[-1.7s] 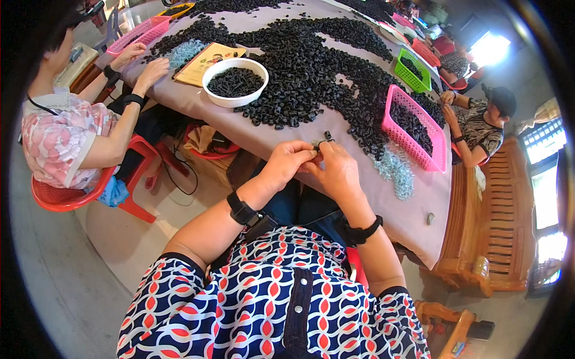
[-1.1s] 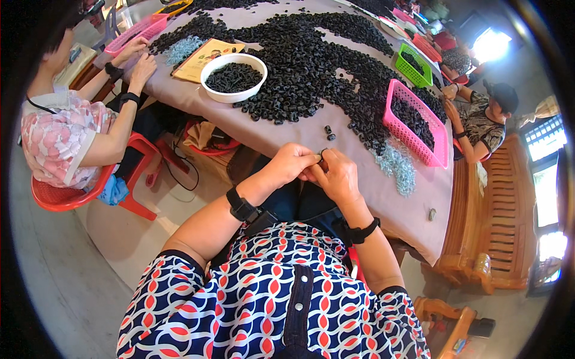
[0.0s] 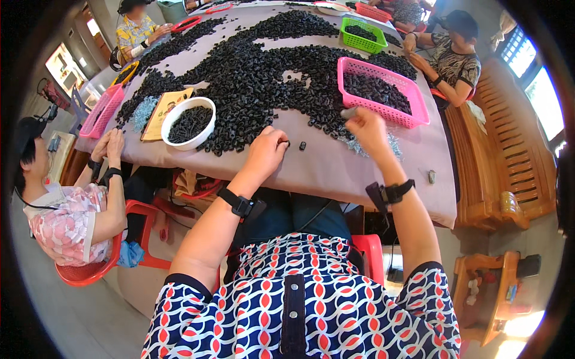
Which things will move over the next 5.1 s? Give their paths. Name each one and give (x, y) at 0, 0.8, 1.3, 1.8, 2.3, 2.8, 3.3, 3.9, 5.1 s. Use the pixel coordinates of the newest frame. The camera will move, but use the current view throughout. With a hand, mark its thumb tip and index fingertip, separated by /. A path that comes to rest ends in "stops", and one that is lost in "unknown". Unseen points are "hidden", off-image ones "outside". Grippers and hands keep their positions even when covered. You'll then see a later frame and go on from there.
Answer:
small black plastic cord lock: (287, 144) (277, 153) (275, 155) (277, 155) (295, 133) (294, 132) (281, 128) (275, 133) (280, 120)
left hand: (286, 144)/(285, 140) (276, 157)/(278, 152) (276, 161)/(279, 157) (276, 160)/(278, 155) (294, 136)/(297, 134) (292, 135)/(295, 134) (281, 133)/(282, 129) (274, 137)/(275, 132) (275, 124)/(279, 123)
right hand: (350, 124)/(348, 119) (340, 139)/(339, 133) (346, 147)/(347, 140) (342, 152)/(342, 146) (302, 127)/(300, 122) (301, 132)/(298, 127) (297, 112)/(290, 106) (286, 120)/(285, 114) (285, 126)/(286, 114)

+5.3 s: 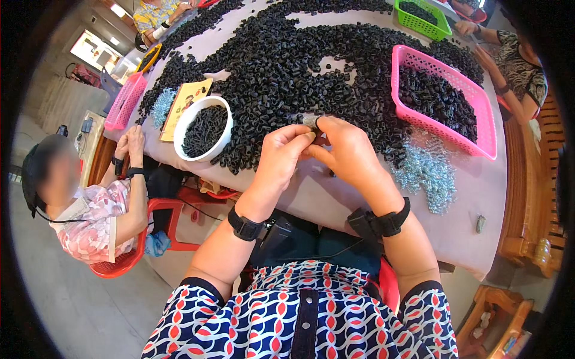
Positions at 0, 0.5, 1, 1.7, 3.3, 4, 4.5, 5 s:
small black plastic cord lock: (315, 133) (319, 133) (316, 139) (391, 86) hidden hidden hidden hidden
small black plastic cord lock: (332, 174) (332, 174) (332, 174) (332, 174) (312, 139) (311, 149) (308, 145) (311, 152)
left hand: (309, 133)/(315, 131) (312, 130)/(320, 132) (311, 139)/(321, 152) (322, 149)/(325, 145) (313, 144)/(314, 139) (309, 152)/(315, 152) (308, 149)/(312, 147) (312, 158)/(315, 153)
right hand: (310, 150)/(321, 136) (315, 144)/(323, 133) (310, 149)/(325, 143) (377, 88)/(390, 95) (337, 122)/(332, 108) (317, 147)/(322, 147) (362, 121)/(365, 110) (361, 120)/(362, 114)

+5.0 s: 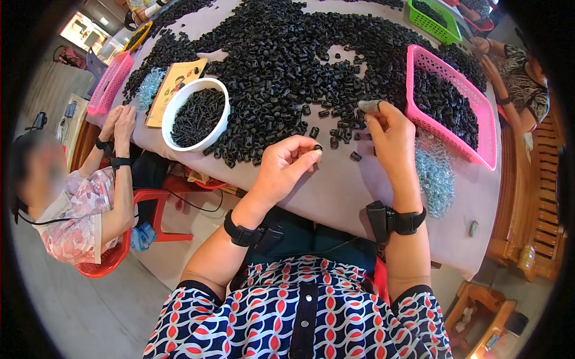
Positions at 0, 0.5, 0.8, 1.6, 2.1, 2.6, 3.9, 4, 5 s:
small black plastic cord lock: (318, 148) (317, 148) (317, 148) (317, 148) (317, 148) (320, 146) (324, 135) (323, 135) (309, 136)
right hand: (370, 118)/(372, 111) (359, 136)/(365, 130) (353, 139)/(355, 129) (365, 133)/(370, 126) (354, 133)/(358, 127) (326, 140)/(335, 138) (324, 144)/(335, 142) (323, 143)/(335, 142) (370, 124)/(371, 120)

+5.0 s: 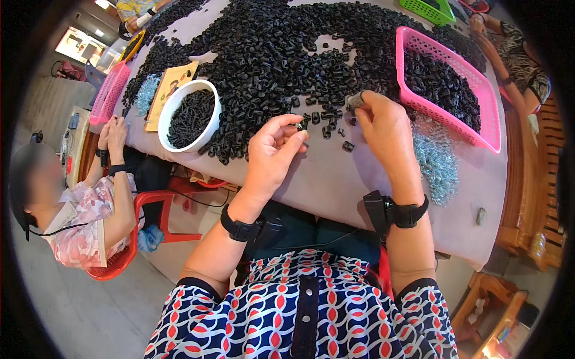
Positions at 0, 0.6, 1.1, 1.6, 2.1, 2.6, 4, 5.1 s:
small black plastic cord lock: (300, 127) (308, 134) (315, 139) stops
left hand: (301, 134)/(300, 122) (308, 142)/(309, 130) (314, 144)/(313, 134) (315, 145)/(316, 130) (314, 148)/(315, 134) stops
right hand: (363, 110)/(364, 106) (344, 129)/(342, 117) (314, 110)/(309, 98) (332, 75)/(335, 66) (365, 115)/(369, 112) (357, 123)/(358, 115) (331, 133)/(338, 127) (325, 137)/(320, 119)

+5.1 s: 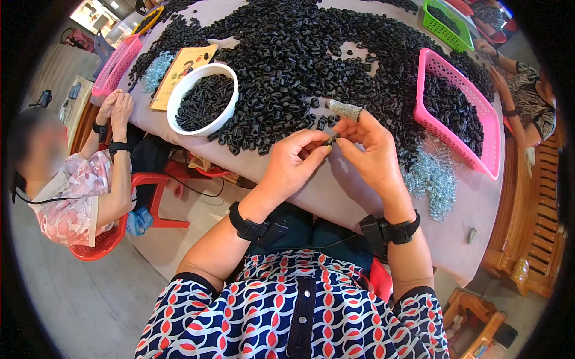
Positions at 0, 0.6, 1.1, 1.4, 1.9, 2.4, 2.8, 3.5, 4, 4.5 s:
small black plastic cord lock: (328, 143) (328, 142) (327, 141) (328, 142) (327, 141) (328, 141) (333, 136) (334, 144) (338, 150) hidden
left hand: (325, 150)/(328, 139) (325, 150)/(327, 140) (323, 147)/(326, 137) (325, 149)/(326, 140) (326, 148)/(328, 140) (325, 149)/(327, 141) (329, 139)/(335, 135) (332, 144)/(338, 149) (335, 152)/(338, 165) (334, 146)/(337, 146)
right hand: (340, 141)/(338, 123) (340, 141)/(338, 126) (345, 137)/(343, 123) (337, 141)/(338, 129) (340, 138)/(340, 128) (337, 140)/(338, 133) (339, 141)/(341, 129) (330, 154)/(341, 147) (331, 158)/(343, 152) (391, 122)/(407, 128)

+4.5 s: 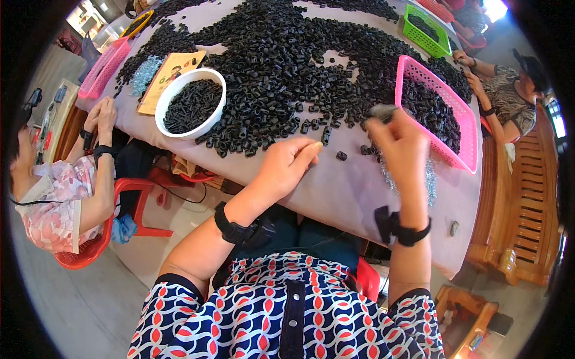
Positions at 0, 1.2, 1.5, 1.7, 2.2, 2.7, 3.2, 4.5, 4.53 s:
small black plastic cord lock: (341, 155) (341, 155) (341, 155) (341, 155) (341, 155) (342, 159) (325, 157) stops
left hand: (318, 148)/(321, 148) (316, 152)/(319, 141) (316, 155)/(318, 144) (316, 154)/(318, 143) (316, 153)/(320, 135) (338, 162)/(341, 154) (323, 162)/(322, 151) stops
right hand: (372, 124)/(387, 129) (379, 165)/(383, 160) (381, 165)/(385, 161) (374, 165)/(379, 158) (381, 162)/(384, 158) (382, 165)/(385, 160) (379, 164)/(381, 157) (358, 159)/(370, 162) (356, 158)/(369, 161)

